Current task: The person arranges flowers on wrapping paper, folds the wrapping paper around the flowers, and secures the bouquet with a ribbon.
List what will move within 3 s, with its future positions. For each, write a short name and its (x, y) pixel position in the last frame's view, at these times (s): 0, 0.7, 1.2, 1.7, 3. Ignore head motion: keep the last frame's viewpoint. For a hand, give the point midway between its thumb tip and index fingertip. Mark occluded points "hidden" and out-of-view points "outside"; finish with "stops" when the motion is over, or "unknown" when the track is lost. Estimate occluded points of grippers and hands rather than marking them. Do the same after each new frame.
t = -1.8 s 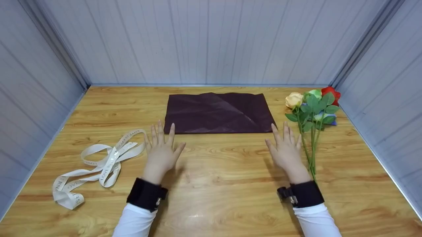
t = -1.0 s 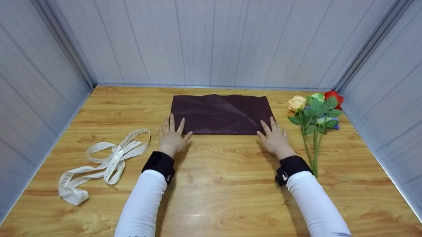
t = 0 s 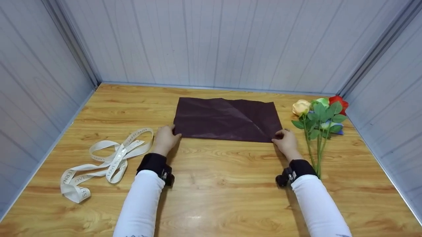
left hand: (176, 128) (175, 127) (170, 126) (170, 126) (167, 127)

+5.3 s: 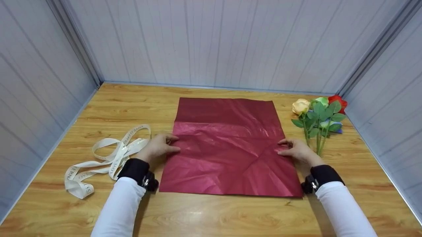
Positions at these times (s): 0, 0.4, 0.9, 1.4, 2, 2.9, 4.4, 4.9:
left hand: (177, 142) (181, 146) (181, 145) (197, 154) (198, 162) unknown
right hand: (275, 147) (275, 147) (270, 148) (268, 144) (266, 147) (264, 148) (262, 155) (259, 154)

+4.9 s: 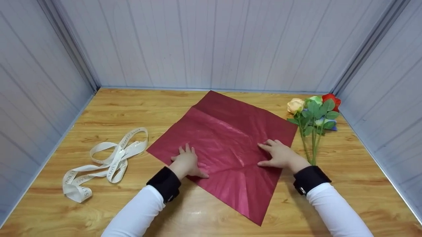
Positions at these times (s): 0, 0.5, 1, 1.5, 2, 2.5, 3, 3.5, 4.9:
right hand: (256, 153) (256, 157) (256, 160) (251, 164) (251, 166) (250, 167) (250, 168) (251, 168) (304, 151)

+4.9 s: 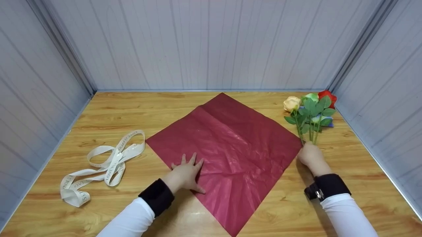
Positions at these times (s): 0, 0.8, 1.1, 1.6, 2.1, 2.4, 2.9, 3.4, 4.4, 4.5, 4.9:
peach rose: (299, 129) (296, 130) (296, 131) (293, 132) (292, 128) (290, 125) (278, 94) (241, 84) (223, 116) stops
right hand: (301, 149) (298, 154) (295, 156) (295, 168) (294, 161) (289, 157) (271, 137) (237, 129) (227, 146) (227, 146) (227, 151)

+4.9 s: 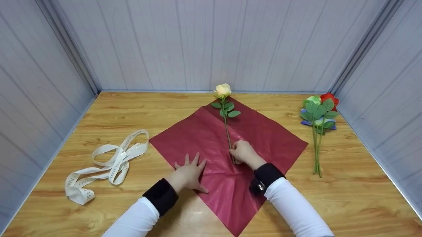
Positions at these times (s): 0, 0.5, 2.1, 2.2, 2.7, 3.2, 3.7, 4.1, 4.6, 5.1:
red rose: (323, 125) (323, 125) (323, 125) (323, 125) (323, 125) (323, 125) (322, 124) (322, 125) (325, 123) (333, 110)
right hand: (230, 151) (230, 152) (311, 156) (313, 159) (311, 157) (317, 155) (314, 155) (313, 154) (315, 150) (317, 141)

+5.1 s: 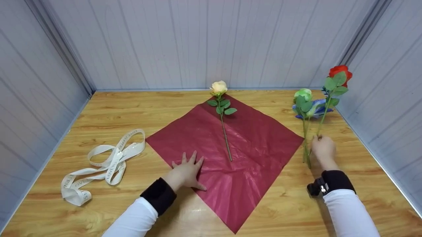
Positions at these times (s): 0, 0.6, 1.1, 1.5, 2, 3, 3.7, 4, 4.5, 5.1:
red rose: (328, 105) (315, 87) (275, 77) (245, 87) (233, 108) (235, 114) (233, 117) stops
right hand: (313, 136) (301, 123) (267, 116) (245, 126) (235, 140) (234, 142) (232, 148) stops

